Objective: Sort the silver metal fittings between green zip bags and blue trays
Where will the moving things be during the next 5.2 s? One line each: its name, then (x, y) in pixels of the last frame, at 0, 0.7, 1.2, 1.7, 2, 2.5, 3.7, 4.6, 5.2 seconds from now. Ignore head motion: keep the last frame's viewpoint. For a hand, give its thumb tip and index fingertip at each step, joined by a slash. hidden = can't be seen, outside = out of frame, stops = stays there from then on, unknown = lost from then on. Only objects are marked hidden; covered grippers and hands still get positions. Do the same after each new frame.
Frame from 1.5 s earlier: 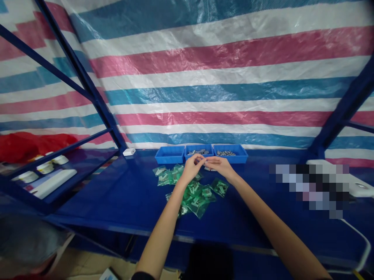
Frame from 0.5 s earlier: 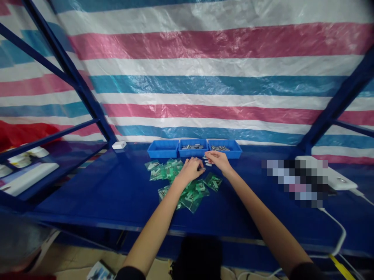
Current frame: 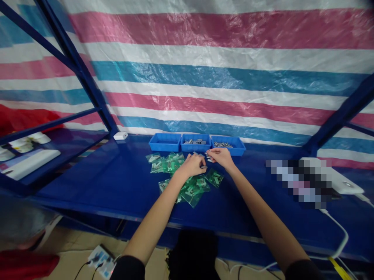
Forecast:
left hand: (206, 169)/(204, 167) (205, 149)/(204, 148) (206, 150)/(205, 151) (195, 160)/(196, 158) (194, 160)/(197, 159) (190, 154)/(191, 151) (203, 146)/(204, 146) (195, 158)/(199, 154) (194, 158)/(195, 158)
right hand: (206, 152)/(208, 153) (205, 147)/(199, 152) (207, 147)/(204, 145) (212, 144)/(211, 147) (210, 148)/(208, 149) (209, 145)/(207, 141) (204, 150)/(201, 147) (208, 148)/(207, 148) (206, 149)/(206, 145)

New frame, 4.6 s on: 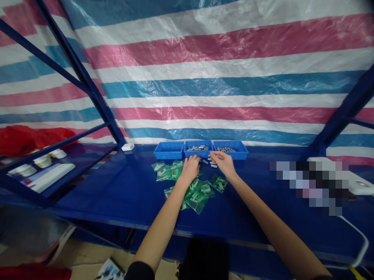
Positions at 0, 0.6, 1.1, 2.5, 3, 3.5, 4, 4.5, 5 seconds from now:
left hand: (199, 164)/(202, 160) (198, 165)/(199, 164) (205, 156)/(205, 154) (210, 161)/(207, 161) (198, 156)/(199, 155) (200, 167)/(208, 161) (206, 169)/(205, 168) (205, 159)/(205, 160) (206, 156)/(208, 160)
right hand: (210, 154)/(209, 154) (208, 155)/(208, 151) (207, 155)/(204, 157) (208, 157)/(206, 157) (207, 159)/(208, 161) (211, 149)/(209, 144) (211, 158)/(208, 156) (206, 164)/(204, 161) (210, 153)/(206, 154)

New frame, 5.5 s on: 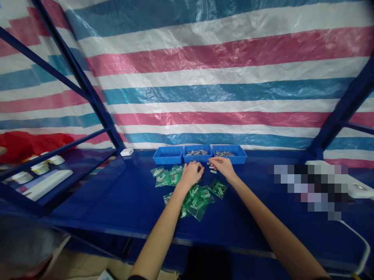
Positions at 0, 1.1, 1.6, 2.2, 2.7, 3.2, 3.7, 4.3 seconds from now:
left hand: (203, 168)/(202, 170) (204, 159)/(204, 168) (204, 157)/(204, 166) (206, 162)/(202, 169) unknown
right hand: (209, 159)/(208, 159) (203, 166)/(204, 163) (204, 166)/(202, 161) (203, 167)/(203, 161) (205, 162)/(205, 160) (206, 163)/(205, 164) (209, 164)/(206, 160) (212, 169)/(208, 169)

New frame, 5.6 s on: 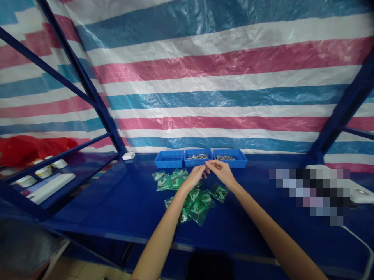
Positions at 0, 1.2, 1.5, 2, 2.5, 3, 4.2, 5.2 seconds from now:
green zip bag: (219, 193) (219, 193) (219, 193) (219, 193) (219, 193) (219, 193) (217, 190) (207, 166)
left hand: (207, 164)/(210, 172) (195, 162)/(198, 165) (195, 162)/(198, 165) (202, 165)/(203, 170) (203, 162)/(202, 171) (203, 160)/(205, 169) (191, 157)/(194, 164) (207, 167)/(205, 166)
right hand: (207, 164)/(206, 163) (213, 173)/(208, 170) (211, 174)/(208, 170) (208, 176)/(205, 172) (204, 168)/(204, 163) (206, 167)/(204, 163) (219, 196)/(216, 183) (209, 167)/(209, 161)

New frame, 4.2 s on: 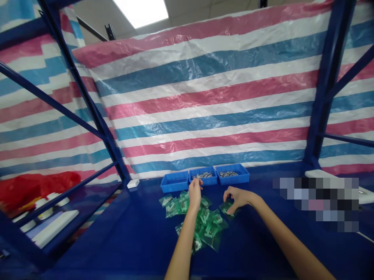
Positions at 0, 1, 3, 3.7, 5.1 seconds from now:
green zip bag: (228, 208) (214, 185) (181, 179) (181, 179) hidden
green zip bag: hidden hidden hidden (209, 184) (178, 180)
left hand: (198, 177)/(202, 184) (215, 186)/(212, 185) (218, 190)/(221, 186) (208, 180)/(206, 175) (173, 179)/(174, 181)
right hand: (231, 215)/(225, 202) (216, 185)/(216, 179) unknown

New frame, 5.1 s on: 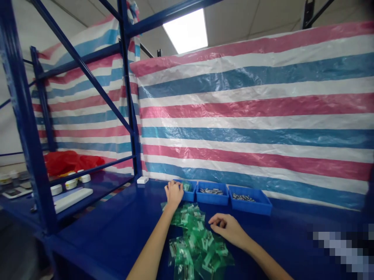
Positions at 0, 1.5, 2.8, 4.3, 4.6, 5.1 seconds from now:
green zip bag: hidden (218, 212) (220, 208) (186, 187) hidden hidden
left hand: (181, 184)/(181, 187) (217, 207)/(214, 203) (222, 209)/(219, 205) (185, 181)/(185, 181) (190, 185)/(189, 187) (192, 184)/(193, 185)
right hand: (212, 228)/(210, 225) (219, 215)/(219, 207) (222, 210)/(223, 208) (212, 234)/(208, 215) (211, 250)/(208, 222) (210, 236)/(218, 233)

